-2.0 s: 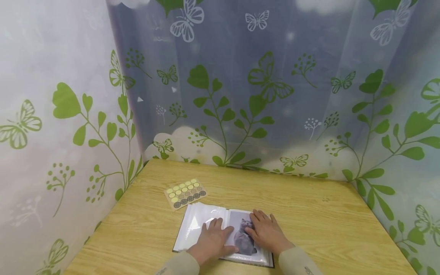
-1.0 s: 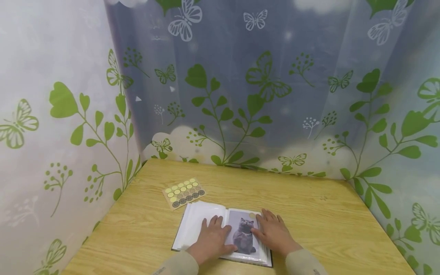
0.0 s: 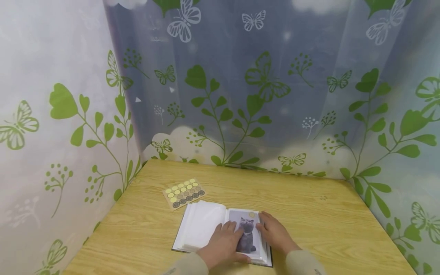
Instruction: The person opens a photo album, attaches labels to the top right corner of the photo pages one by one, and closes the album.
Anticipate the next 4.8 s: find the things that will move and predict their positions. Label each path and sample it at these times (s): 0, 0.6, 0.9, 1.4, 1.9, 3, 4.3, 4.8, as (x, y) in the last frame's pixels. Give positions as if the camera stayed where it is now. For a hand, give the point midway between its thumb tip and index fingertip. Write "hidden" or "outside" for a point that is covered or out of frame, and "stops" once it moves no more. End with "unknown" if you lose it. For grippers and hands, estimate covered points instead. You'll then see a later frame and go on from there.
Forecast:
left hand: (245, 238) (243, 240) (243, 238) (242, 240) (241, 236) (232, 229) (197, 227) (194, 231)

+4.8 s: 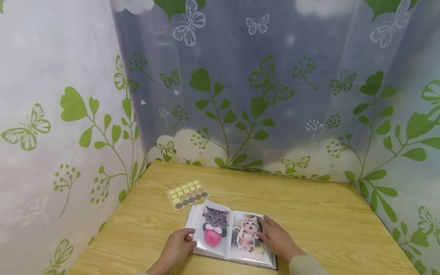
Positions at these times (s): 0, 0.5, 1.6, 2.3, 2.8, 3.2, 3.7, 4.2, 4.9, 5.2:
sheet of round labels: (187, 195) (187, 195) (187, 195) (187, 195) (187, 195) (187, 195) (188, 194) (188, 193) (192, 188) (192, 182)
left hand: (197, 233) (197, 232) (198, 236) (194, 228) (181, 209) (175, 193) (177, 193) (178, 195) (179, 186) (184, 183)
right hand: (257, 222) (257, 222) (257, 221) (256, 219) (245, 220) (227, 226) (220, 233) (220, 233) unknown

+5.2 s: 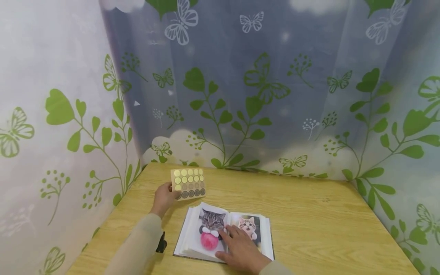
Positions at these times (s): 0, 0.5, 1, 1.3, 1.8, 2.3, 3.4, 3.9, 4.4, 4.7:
sheet of round labels: (188, 184) (203, 176) (219, 180) (225, 187) (226, 193) (227, 196) (227, 199) (224, 200) (227, 200) (231, 199)
left hand: (180, 185) (197, 180) (212, 183) (217, 188) (223, 196) (226, 201) (227, 204) stops

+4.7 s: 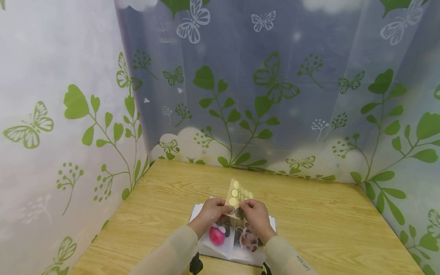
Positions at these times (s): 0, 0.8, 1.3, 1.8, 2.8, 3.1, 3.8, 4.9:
sheet of round labels: (238, 198) (219, 189) (199, 189) (186, 191) stops
round tan label: (239, 203) (250, 200) (249, 204) (248, 205) (249, 206) (249, 205) (248, 205) (235, 207)
left hand: (232, 204) (213, 192) (191, 191) (175, 192) (196, 185) (211, 190) (218, 223) (216, 229)
right hand: (239, 201) (251, 198) (250, 201) (249, 202) (250, 203) (250, 203) (249, 202) (235, 204)

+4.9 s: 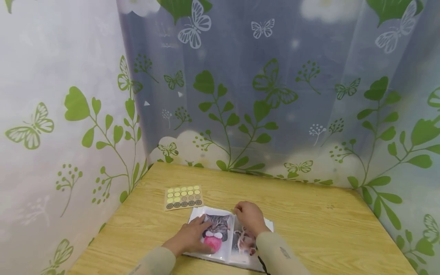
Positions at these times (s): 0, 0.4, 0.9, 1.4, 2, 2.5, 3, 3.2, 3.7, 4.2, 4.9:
right hand: (234, 207) (230, 208) (226, 214) (224, 216) (221, 216) (221, 222) (223, 216) (222, 214) (221, 214) (219, 214) (219, 218)

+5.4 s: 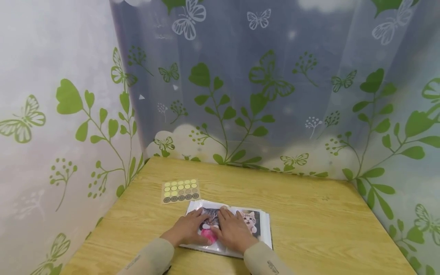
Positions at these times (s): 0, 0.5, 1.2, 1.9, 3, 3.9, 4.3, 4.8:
left hand: (211, 224) (210, 224) (210, 224) (211, 224) (196, 205) (173, 188) stops
right hand: (215, 215) (217, 216) (223, 215) (234, 219) (239, 226) stops

